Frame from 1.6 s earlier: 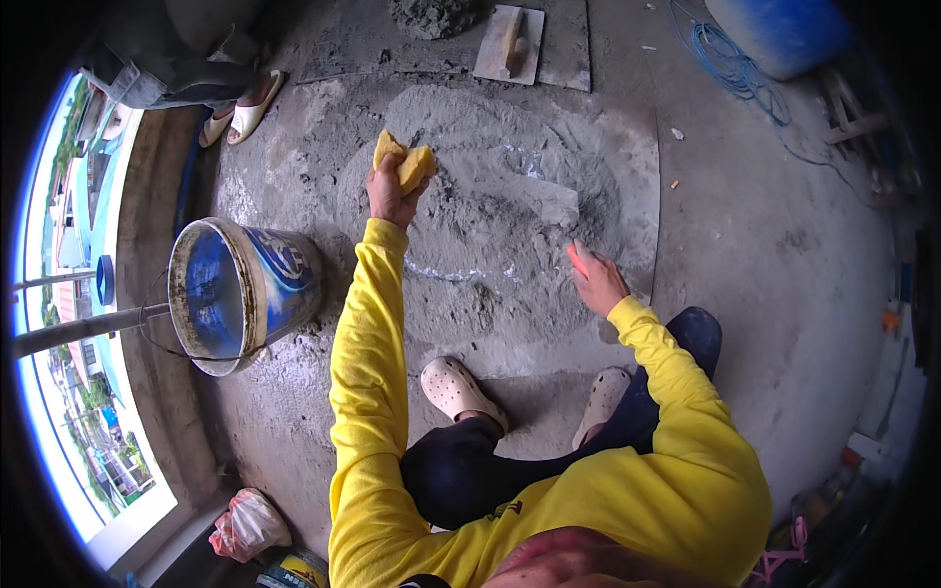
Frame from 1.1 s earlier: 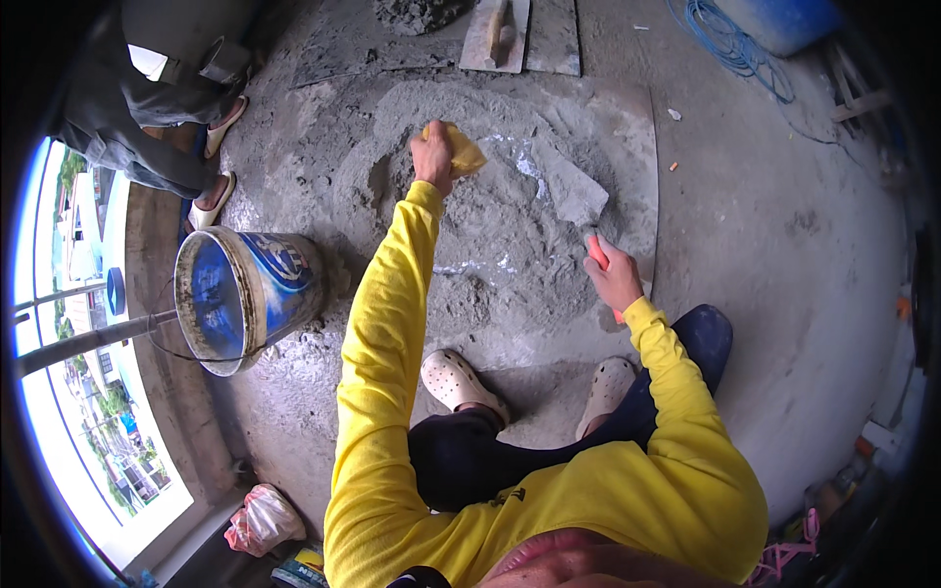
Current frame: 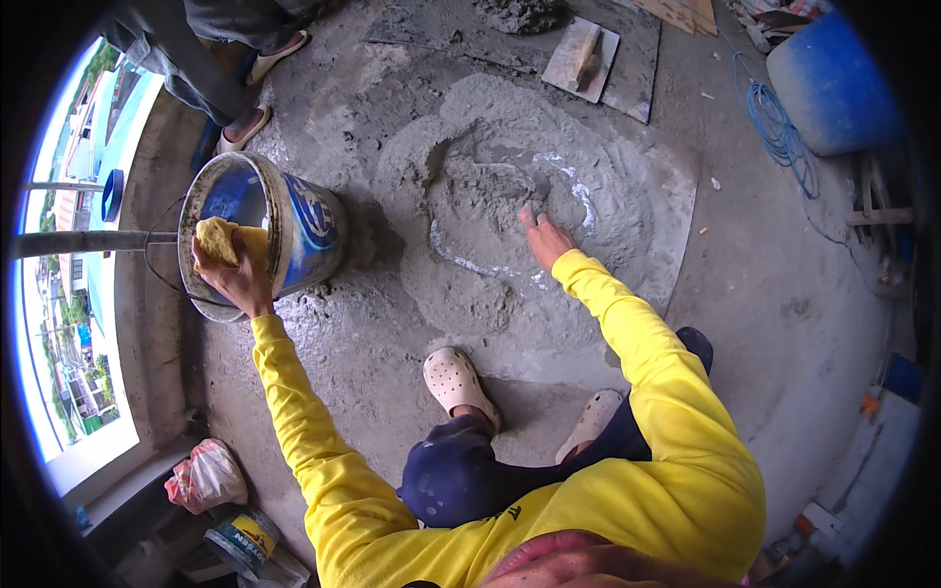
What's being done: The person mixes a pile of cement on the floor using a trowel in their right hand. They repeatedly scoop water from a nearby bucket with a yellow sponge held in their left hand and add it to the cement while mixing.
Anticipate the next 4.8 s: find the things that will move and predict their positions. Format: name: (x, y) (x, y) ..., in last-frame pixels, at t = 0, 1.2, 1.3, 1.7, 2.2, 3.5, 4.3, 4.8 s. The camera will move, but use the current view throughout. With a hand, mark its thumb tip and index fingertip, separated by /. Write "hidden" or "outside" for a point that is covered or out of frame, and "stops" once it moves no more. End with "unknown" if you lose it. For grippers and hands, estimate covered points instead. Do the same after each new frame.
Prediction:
yellow sponge: (228, 243) (261, 221) (268, 208) (255, 217) (235, 232) (558, 212) (227, 239) (232, 230)
trowel with orange handle: (519, 200) (537, 191) (557, 209) (549, 267) (539, 216) (608, 270) (539, 219) (552, 190)
left hand: (241, 228)/(196, 232) (278, 222)/(254, 207) (288, 221)/(269, 195) (291, 227)/(282, 204) (243, 234)/(208, 215) (555, 177)/(552, 189) (236, 223)/(191, 233) (242, 220)/(210, 233)
right hand: (532, 222)/(537, 211) (554, 227)/(550, 201) (574, 255)/(570, 223) (580, 306)/(568, 279) (550, 260)/(554, 233) (610, 319)/(619, 289) (552, 250)/(553, 225) (563, 232)/(559, 203)

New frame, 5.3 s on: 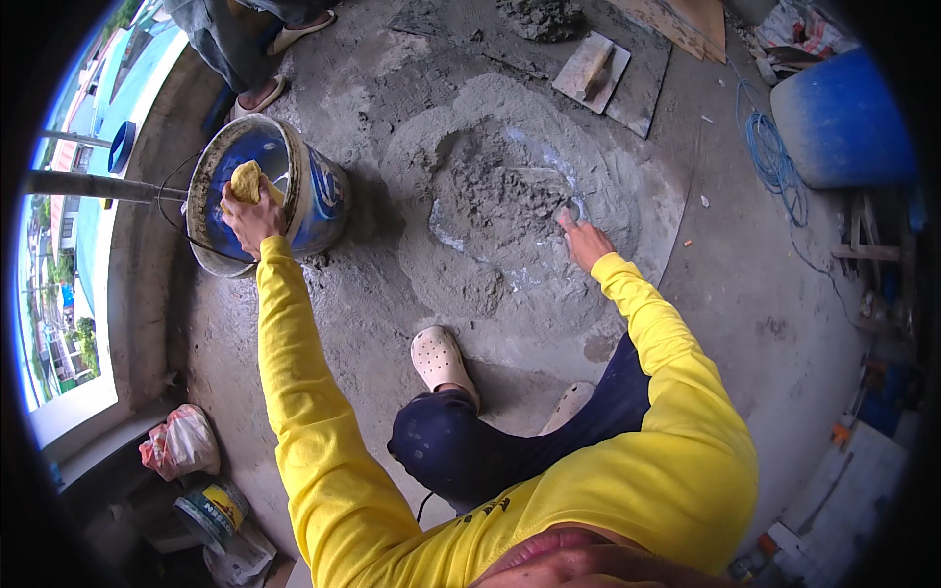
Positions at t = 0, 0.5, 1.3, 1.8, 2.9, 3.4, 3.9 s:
trowel with orange handle: (551, 201) (545, 190) (592, 232) (521, 198) (581, 252) (529, 215) (533, 244)
right hand: (565, 230)/(563, 203) (554, 213)/(555, 196) (592, 247)/(593, 256) (533, 231)/(530, 207) (582, 267)/(585, 281) (528, 239)/(534, 218) (544, 289)/(543, 262)

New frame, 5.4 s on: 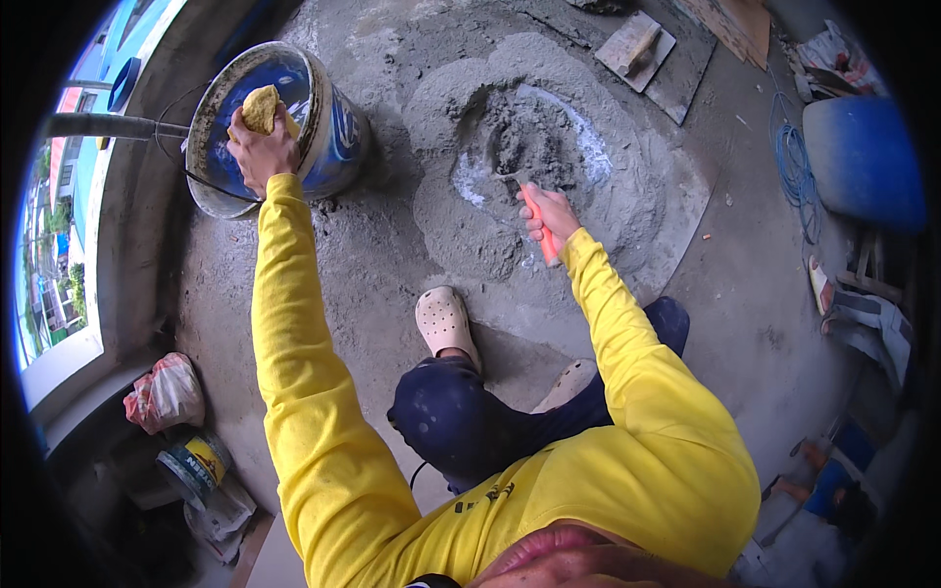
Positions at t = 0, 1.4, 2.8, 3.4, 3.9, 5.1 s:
yellow sponge: (266, 112) (265, 111) (270, 104) (288, 113) hidden (578, 162)
trowel with orange handle: (516, 179) (549, 247) (576, 193) (543, 177) (610, 225) (621, 249)
left hand: (282, 108)/(240, 113) (286, 104)/(241, 111) (288, 97)/(242, 106) (301, 112)/(274, 103) (310, 149)/(314, 133) (588, 124)/(588, 138)
right hand: (530, 185)/(522, 199) (565, 248)/(564, 266) (589, 193)/(606, 191) (552, 184)/(559, 209) (621, 235)/(633, 256) (616, 274)/(616, 275)

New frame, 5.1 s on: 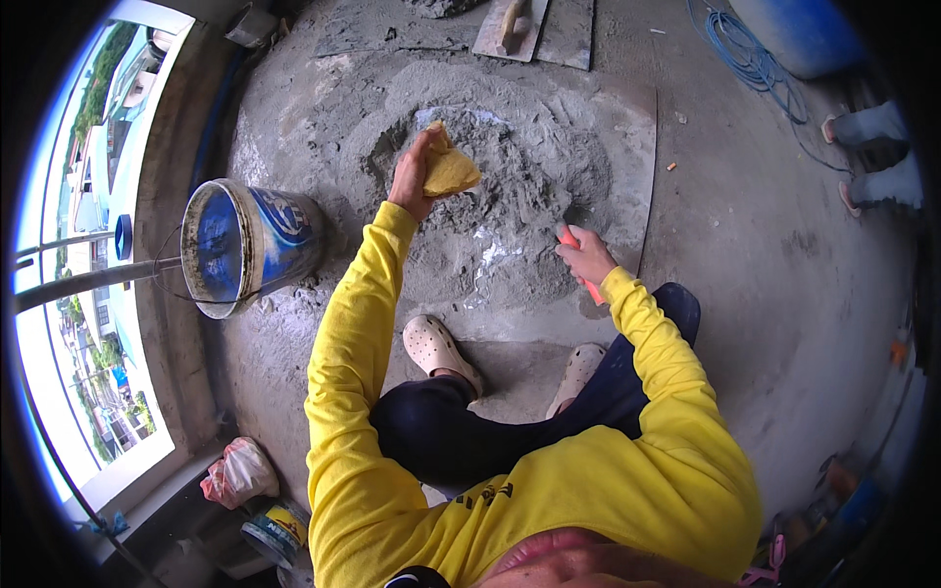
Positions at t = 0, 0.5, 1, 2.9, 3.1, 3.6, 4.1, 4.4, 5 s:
yellow sponge: (447, 166) (478, 158) (249, 190) (217, 250) (218, 249) (214, 249) (217, 252) (217, 245) (221, 229)
trowel with orange handle: (553, 220) (494, 215) (535, 201) (482, 206) (504, 226) (455, 171) (508, 241) (432, 200) (471, 146)
left hand: (431, 130)/(449, 140) (463, 122)/(473, 136) (255, 173)/(221, 171) (221, 240)/(201, 245) (222, 242)/(202, 247) (218, 240)/(198, 248) (223, 243)/(202, 251) (221, 235)/(200, 243) (229, 220)/(209, 228)
right hand: (557, 247)/(561, 248) (494, 236)/(502, 248) (537, 205)/(539, 219) (497, 235)/(494, 206) (503, 234)/(506, 244) (459, 188)/(462, 177) (510, 255)/(506, 254) (433, 199)/(436, 206) (480, 168)/(480, 140)

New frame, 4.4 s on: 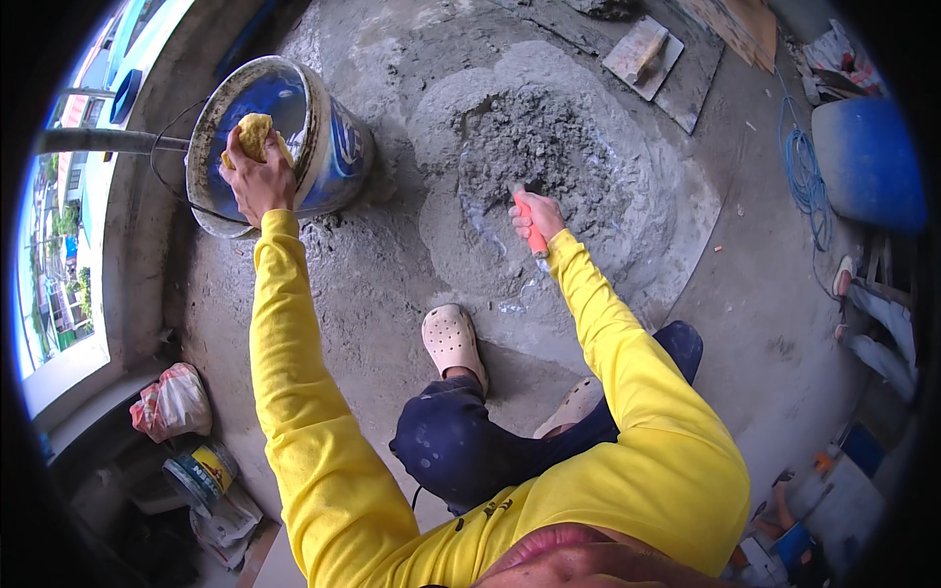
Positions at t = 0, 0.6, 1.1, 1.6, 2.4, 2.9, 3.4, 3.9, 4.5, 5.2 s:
yellow sponge: (257, 138) (270, 121) (257, 140) (255, 142) (270, 136) (263, 140) (261, 138) (271, 145) (264, 145) (254, 144)
trowel with orange handle: (518, 191) (571, 154) (554, 207) (566, 172) (587, 185) (587, 204) (571, 201) (550, 192) (602, 267) (488, 207)
left hand: (271, 128)/(235, 127) (287, 113)/(253, 113) (270, 134)/(237, 133) (267, 134)/(234, 133) (283, 131)/(253, 128) (276, 135)/(245, 133) (278, 130)/(243, 130) (282, 146)/(256, 139) (310, 146)/(296, 125) (268, 146)/(227, 136)
right hand: (519, 190)/(518, 198) (571, 179)/(582, 153) (557, 245)/(563, 214) (571, 205)/(575, 177) (588, 211)/(595, 185) (603, 236)/(597, 204) (573, 208)/(571, 218) (569, 227)/(564, 197) (603, 287)/(591, 278) (505, 206)/(491, 211)

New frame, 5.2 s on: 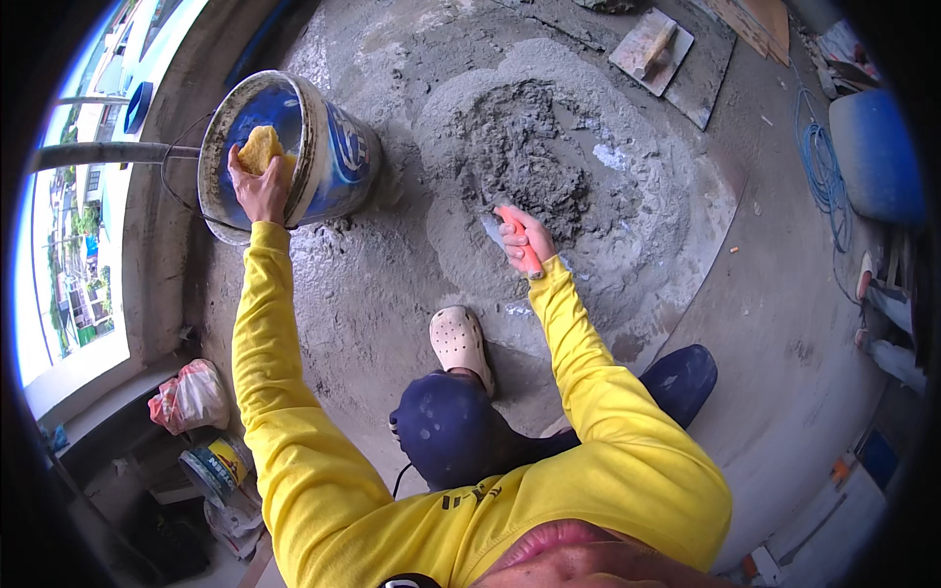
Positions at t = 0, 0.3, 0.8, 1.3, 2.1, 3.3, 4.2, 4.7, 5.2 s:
yellow sponge: (263, 151) (272, 144) (266, 143) (409, 124) (310, 93) (277, 133) (271, 142) stops
trowel with orange handle: (497, 209) (556, 222) (503, 167) (609, 242) (568, 199) (596, 144) (581, 146) (621, 220) (578, 166)
left hand: (277, 153)/(238, 145) (286, 150)/(243, 135) (277, 146)/(235, 133) (408, 115)/(381, 72) (334, 88)/(275, 66) (289, 139)/(253, 129) (282, 146)/(248, 137) stops
right hand: (513, 208)/(500, 213) (578, 235)/(553, 225) (518, 173)/(502, 173) (636, 259)/(608, 250) (574, 226)/(581, 207) (600, 162)/(605, 151) (577, 173)/(584, 156) (626, 243)/(634, 221) (575, 174)/(574, 182)

